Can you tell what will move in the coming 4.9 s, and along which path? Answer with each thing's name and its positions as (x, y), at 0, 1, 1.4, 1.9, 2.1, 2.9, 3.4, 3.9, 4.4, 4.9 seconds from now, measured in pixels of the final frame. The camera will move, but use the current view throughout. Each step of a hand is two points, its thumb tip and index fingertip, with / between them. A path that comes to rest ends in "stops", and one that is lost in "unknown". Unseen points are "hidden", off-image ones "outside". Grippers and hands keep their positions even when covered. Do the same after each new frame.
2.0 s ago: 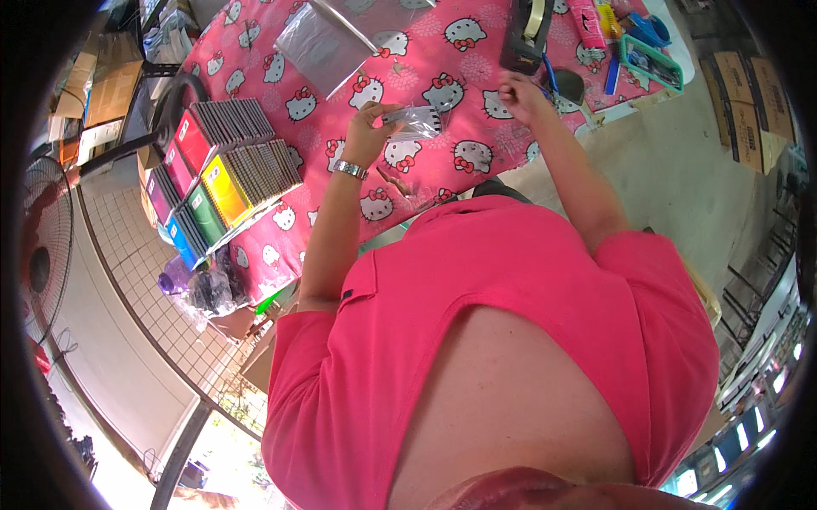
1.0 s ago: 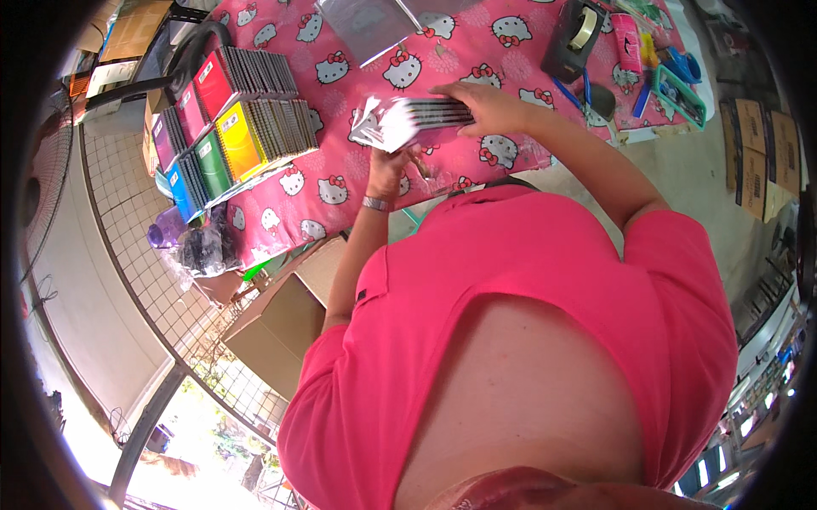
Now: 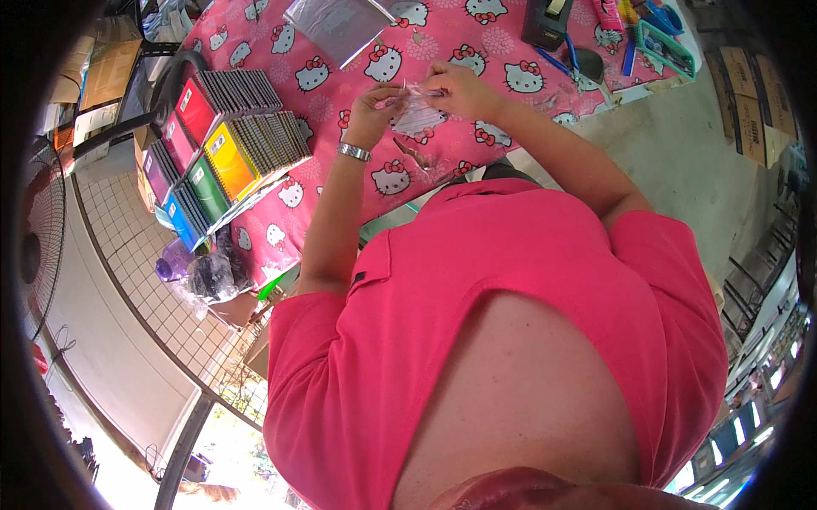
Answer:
plastic-wrapped pack of spiral notebooks: (414, 111) (406, 109) (414, 110) (416, 112) (418, 111) (301, 303) (324, 279) hidden hidden hidden
left hand: (403, 105)/(404, 89) (405, 119)/(394, 114) (402, 117)/(394, 95) (402, 114)/(397, 98) (403, 111)/(399, 95) (321, 302)/(280, 316) (330, 262)/(338, 256) (364, 266)/(352, 265) (170, 254)/(174, 242) (170, 168)/(155, 172)
right hand: (429, 104)/(422, 92) (418, 110)/(426, 103) (555, 28)/(555, 30) (465, 49)/(466, 54) (412, 102)/(418, 78) (329, 282)/(294, 276) (301, 255)/(291, 256) (294, 164)/(284, 159) (169, 110)/(173, 94) (165, 134)/(160, 116)

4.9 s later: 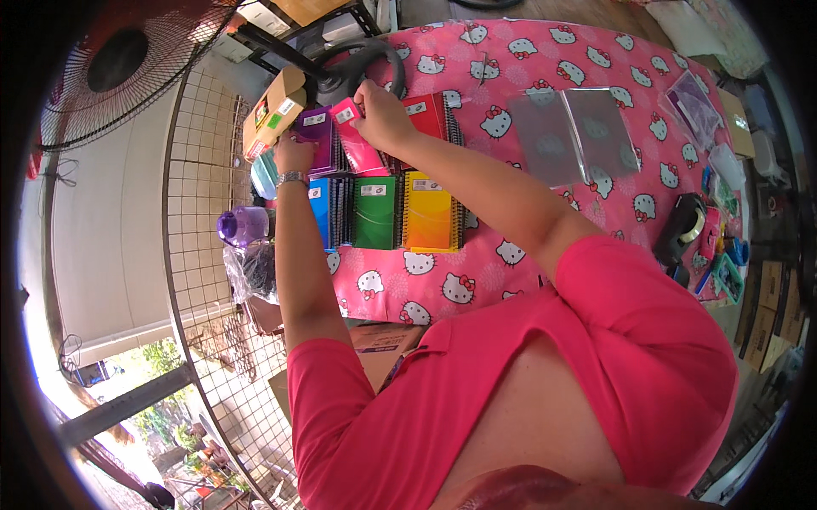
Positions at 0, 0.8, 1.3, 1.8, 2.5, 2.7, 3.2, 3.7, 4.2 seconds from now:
bundle of assorted colored spiral notebooks: (357, 135) (367, 215) (401, 274) (397, 285) (387, 287) (383, 299) (388, 300) (524, 260) (562, 246)
left hand: (316, 141)/(295, 130) (328, 244)/(347, 220) (375, 275)/(386, 251) (377, 290)/(388, 275) (365, 301)/(372, 281) (352, 315)/(363, 289) (378, 314)/(384, 296) (530, 275)/(524, 248) (559, 268)/(547, 232)
right hand: (362, 115)/(372, 93) (362, 183)/(359, 121) (378, 259)/(367, 214) (443, 186)/(458, 160) (371, 186)/(378, 154) (338, 229)/(322, 195) (344, 249)/(345, 245) (555, 272)/(548, 207) (577, 258)/(595, 210)

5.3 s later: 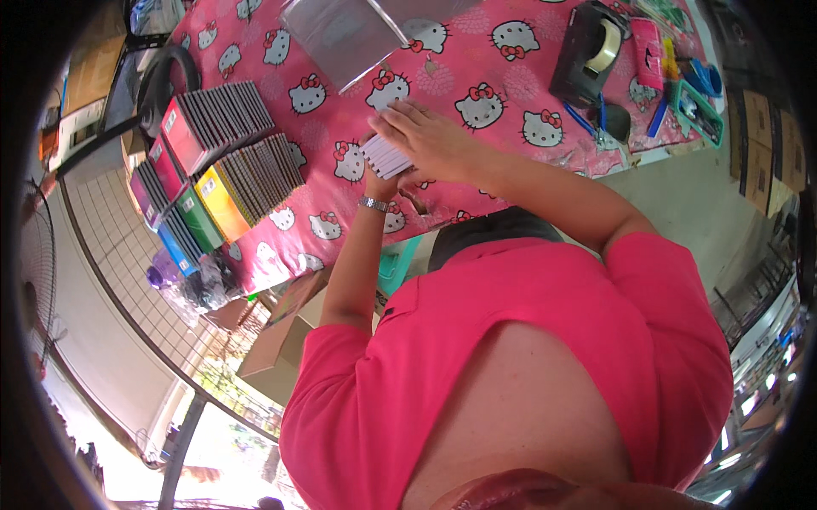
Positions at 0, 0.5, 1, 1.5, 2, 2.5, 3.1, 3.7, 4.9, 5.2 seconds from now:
bundle of assorted colored spiral notebooks: (389, 153) (530, 129) (537, 129) (562, 115) (428, 106) (420, 103) (421, 112) (429, 105) (433, 103) (429, 96)
clear plastic wrapping sheet: hidden outside outside (458, 101) (435, 123) (434, 128) (425, 122) (427, 102) (439, 94) (438, 91)
left hand: (415, 161)/(399, 134) (455, 8)/outside outside (456, 153)/(458, 138) (453, 195)/(456, 186) (458, 184)/(456, 177) (418, 156)/(409, 142) (447, 140)/(439, 119) (407, 106)/(404, 102) (413, 107)/(407, 106)
right hand: (405, 170)/(381, 122) (522, 149)/(549, 112) (523, 146)/(553, 113) (556, 130)/(600, 102) (432, 85)/(453, 98) (420, 88)/(459, 85) (446, 107)/(444, 101) (399, 65)/(391, 60) (437, 169)/(429, 138) (426, 151)/(425, 110)

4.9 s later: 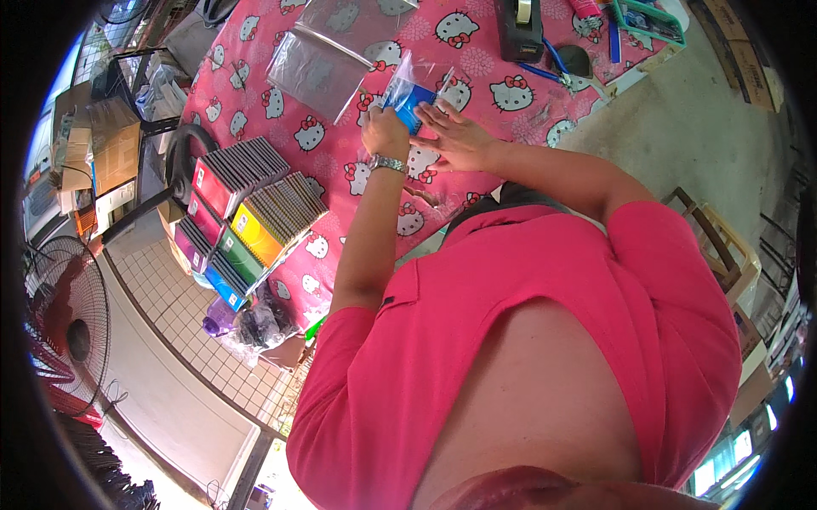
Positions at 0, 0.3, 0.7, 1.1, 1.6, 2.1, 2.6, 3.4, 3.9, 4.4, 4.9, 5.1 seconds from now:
bundle of assorted colored spiral notebooks: (411, 108) (406, 103) (404, 104) (398, 110) (402, 115) (410, 108) (430, 133) (429, 142) (433, 129) stops
clear plastic wrapping sheet: (412, 98) (411, 95) (408, 97) (398, 105) (397, 117) (412, 103) (430, 131) (430, 140) (434, 129) stops
left hand: (391, 118)/(388, 116) (396, 117)/(392, 119) (424, 121)/(400, 114) (420, 127)/(396, 114) (429, 132)/(410, 121) (367, 114)/(377, 124) (399, 137)/(408, 122) (420, 158)/(425, 140) (419, 142)/(410, 135) (410, 137)/(410, 122) stops
right hand: (433, 161)/(416, 137) (417, 149)/(403, 114) (532, 39)/(530, 44) (434, 91)/(438, 93) (414, 107)/(411, 90) (418, 117)/(421, 130) (456, 122)/(440, 108) (454, 152)/(442, 135) (451, 97)/(453, 89) (528, 71)/(528, 71) (420, 120)/(425, 97) (436, 112)/(445, 96)

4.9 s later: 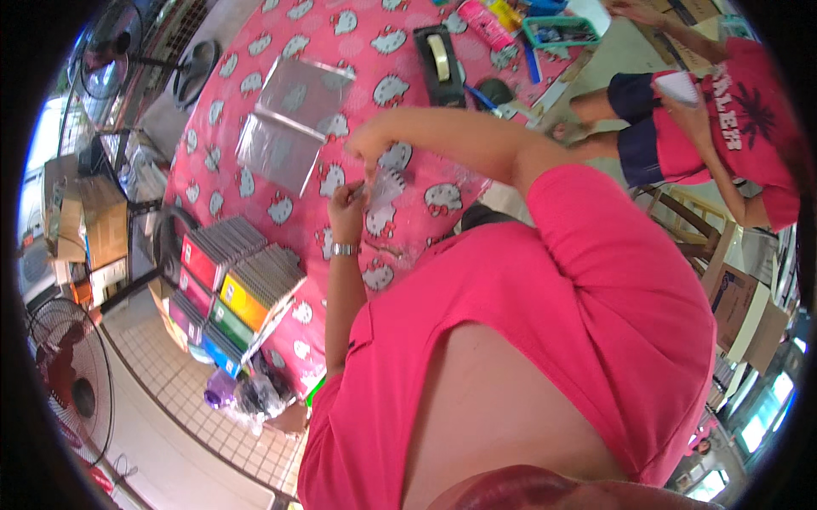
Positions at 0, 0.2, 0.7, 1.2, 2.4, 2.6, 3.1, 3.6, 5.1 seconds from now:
left hand: (366, 194)/(361, 180) (366, 198)/(361, 182) (340, 209)/(333, 200) (325, 167)/(321, 160) (312, 162)/(312, 154) (315, 172)/(315, 165) (323, 137)/(325, 131) (323, 150)/(324, 145) (325, 168)/(321, 163)
right hand: (371, 182)/(373, 161) (384, 172)/(391, 156) outside outside outside outside outside outside outside

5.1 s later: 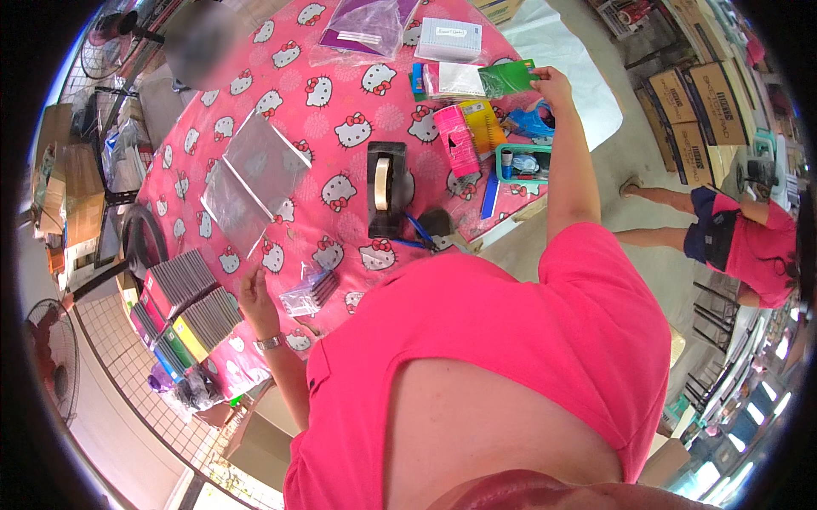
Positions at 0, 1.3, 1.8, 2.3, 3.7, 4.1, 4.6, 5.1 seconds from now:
bundle of assorted colored spiral notebooks: (310, 291) (282, 327) (317, 305) (316, 308) (318, 305) (316, 318) (308, 314) (318, 302)
clear plastic wrapping sheet: (308, 291) (280, 331) (315, 305) (314, 306) (316, 304) (315, 319) (307, 314) (318, 303)
small green spiral notebook: (508, 78) (457, 110) stops
left hand: (260, 273)/(258, 264) (322, 328)/(320, 319) (303, 313)/(298, 305) (296, 324)/(296, 300) (304, 306)/(303, 294) (314, 331)/(309, 318) (317, 319)/(310, 315) (312, 310)/(303, 301)
right hand: (529, 81)/(532, 72) (297, 329)/(270, 311) (320, 319)/(318, 288) (326, 299)/(311, 290) (317, 304)/(310, 295) (330, 322)/(318, 316) (319, 314)/(297, 297) (391, 201)/(396, 203)

